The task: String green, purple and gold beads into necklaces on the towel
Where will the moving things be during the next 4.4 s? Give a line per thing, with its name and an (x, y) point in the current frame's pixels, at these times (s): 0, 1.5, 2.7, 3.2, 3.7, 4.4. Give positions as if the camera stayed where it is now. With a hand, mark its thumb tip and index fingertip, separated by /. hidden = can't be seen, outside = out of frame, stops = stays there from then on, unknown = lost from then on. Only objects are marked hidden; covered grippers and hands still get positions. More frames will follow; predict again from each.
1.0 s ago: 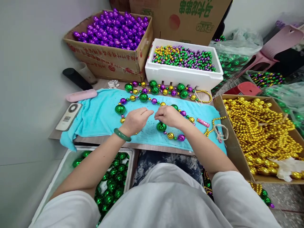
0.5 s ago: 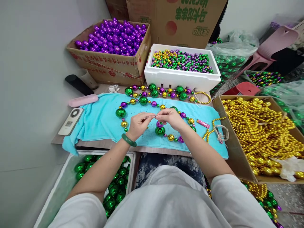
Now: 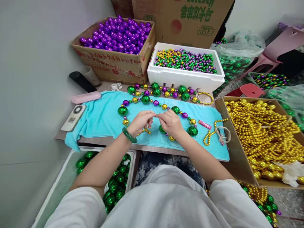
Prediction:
left hand: (156, 113)/(155, 117) (157, 112)/(153, 113) (155, 111)/(156, 113) (155, 107)/(154, 110) (155, 106)/(154, 108) (167, 111)/(163, 114)
right hand: (159, 117)/(156, 118) (160, 123)/(158, 126) (169, 108)/(172, 111) (174, 102)/(178, 106) (171, 97)/(176, 102) (172, 102)/(176, 106)

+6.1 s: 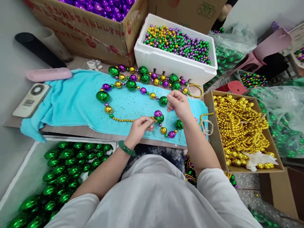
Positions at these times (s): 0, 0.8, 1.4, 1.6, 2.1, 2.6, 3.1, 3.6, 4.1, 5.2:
left hand: (154, 120)/(152, 122) (159, 126)/(160, 125) (153, 109)/(152, 112) (154, 110)/(154, 112) (149, 115)/(151, 118) (151, 115)/(152, 119) (149, 116)/(151, 118) (152, 116)/(154, 119) (153, 115)/(154, 119) (154, 118)/(155, 121)
right hand: (165, 95)/(172, 98) (159, 94)/(163, 98) (161, 107)/(166, 110) (164, 101)/(169, 104) (165, 102)/(170, 105) (169, 95)/(173, 100) (153, 116)/(161, 118) (162, 98)/(165, 108) (163, 97)/(162, 103) (163, 105)/(165, 108)

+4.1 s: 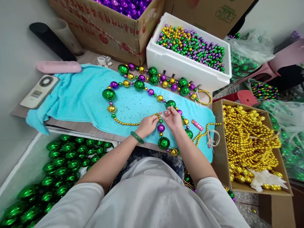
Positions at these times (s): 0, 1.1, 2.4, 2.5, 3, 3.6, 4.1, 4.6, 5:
left hand: (158, 120)/(159, 124) (159, 123)/(159, 126) (160, 128)/(157, 128) (159, 129)/(156, 129) (159, 126)/(157, 126) (155, 121)/(155, 123) (155, 122)/(155, 125) (150, 126)/(150, 128) (155, 122)/(154, 126)
right hand: (172, 102)/(170, 108) (170, 110)/(171, 113) (141, 137)/(140, 139) (139, 140)/(140, 140) (165, 123)/(164, 121) (164, 117)/(166, 118) (169, 107)/(173, 113) (166, 108)/(170, 114) (166, 114)/(168, 117)

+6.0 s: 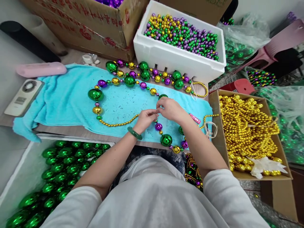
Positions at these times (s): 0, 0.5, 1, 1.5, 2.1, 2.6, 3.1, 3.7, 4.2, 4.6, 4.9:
left hand: (160, 115)/(160, 114) (158, 113)/(157, 113) (158, 114)/(156, 113) (157, 115)/(158, 110) (154, 115)/(156, 110) (152, 116)/(157, 111) (153, 115)/(157, 111) (151, 116)/(152, 117) (142, 121)/(145, 124) (147, 115)/(148, 116) (152, 114)/(153, 117)
right hand: (159, 109)/(157, 110) (159, 115)/(160, 116) (158, 117)/(157, 119) (157, 116)/(156, 114) (156, 117)/(155, 117) (157, 118)/(157, 117) (158, 119)/(154, 118) (165, 115)/(162, 115) (176, 115)/(175, 113) (165, 111)/(167, 111) (160, 110)/(163, 111)

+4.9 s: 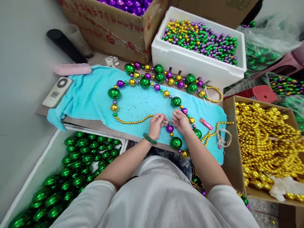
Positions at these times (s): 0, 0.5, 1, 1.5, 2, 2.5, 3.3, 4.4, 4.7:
left hand: (164, 115)/(164, 118) (168, 125)/(171, 129) (166, 117)/(166, 120) (168, 107)/(167, 108) (170, 114)/(172, 115) (169, 114)/(169, 117) (166, 116)/(167, 115) (161, 110)/(159, 112) (163, 109)/(163, 112)
right hand: (172, 112)/(175, 113) (170, 115)/(172, 115) (173, 111)/(175, 112) (181, 114)/(181, 115) (180, 114)/(176, 114) (172, 113)/(169, 105) (168, 116)/(166, 116) (185, 108)/(186, 114) (185, 103)/(184, 111)

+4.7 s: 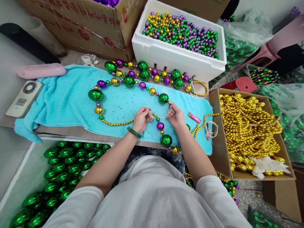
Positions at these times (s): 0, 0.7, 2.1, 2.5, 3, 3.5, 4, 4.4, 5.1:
green, purple and gold bead necklace: (143, 85) (142, 85) (143, 86) (149, 88) (165, 92) (162, 91) (161, 90) (159, 89) (150, 88)
small scissors with pale handles: (211, 129) (211, 129) (211, 129) (211, 129) (211, 129) (209, 126) (215, 132) (206, 133) (181, 126)
left hand: (150, 108)/(150, 111) (151, 108)/(150, 111) (152, 106)/(151, 109) (162, 113)/(161, 110) (174, 120)/(171, 118) (172, 118)/(167, 117) (172, 116)/(166, 114) (171, 116)/(167, 115) (173, 117)/(168, 118)
right hand: (171, 99)/(171, 107) (167, 103)/(168, 106) (159, 110)/(159, 110) (157, 106)/(157, 109) (191, 91)/(188, 96) (206, 129)/(207, 127) (214, 131)/(213, 129) (210, 124)/(203, 123) (176, 127)/(171, 124)

